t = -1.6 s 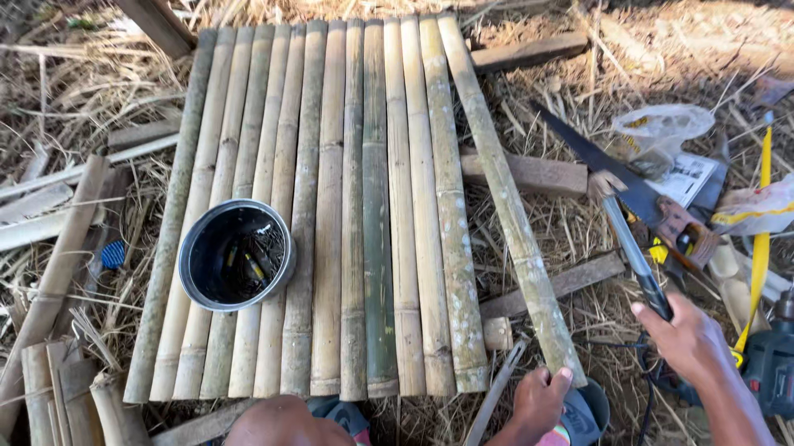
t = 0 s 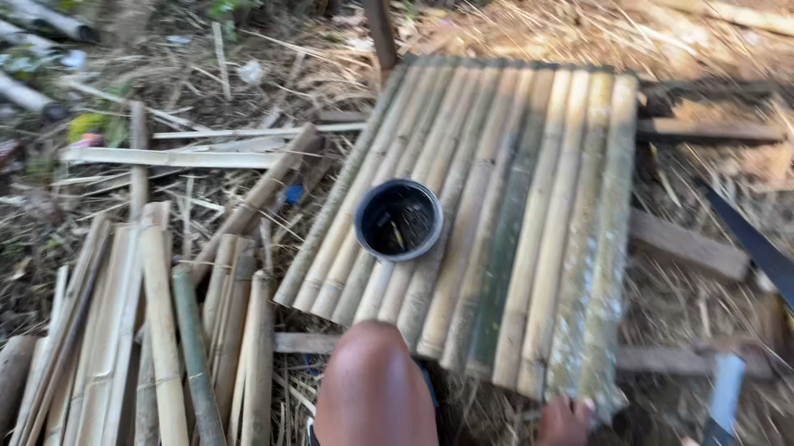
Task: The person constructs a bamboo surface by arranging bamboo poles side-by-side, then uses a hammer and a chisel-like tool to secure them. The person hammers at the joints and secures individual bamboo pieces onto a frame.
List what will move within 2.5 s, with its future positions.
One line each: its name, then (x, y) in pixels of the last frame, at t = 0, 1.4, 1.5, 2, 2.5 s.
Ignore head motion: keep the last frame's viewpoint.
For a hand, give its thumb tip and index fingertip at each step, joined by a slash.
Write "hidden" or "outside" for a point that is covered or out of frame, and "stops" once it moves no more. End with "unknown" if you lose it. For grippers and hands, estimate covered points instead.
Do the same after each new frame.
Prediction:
claw hammer: (725, 399) (626, 371) (638, 369) (683, 278) (641, 220)
white-speckled bamboo slat: (612, 235) (606, 231) (602, 236) (601, 213) (590, 220)
left hand: (560, 360)/(554, 375) (574, 404)/(522, 334) (574, 403)/(522, 333) (633, 336)/(643, 320) (632, 306)/(632, 272)
right hand: (664, 399)/(662, 418) (612, 426)/(621, 444) (614, 420)/(622, 441) (661, 312)/(668, 333) (634, 240)/(642, 258)

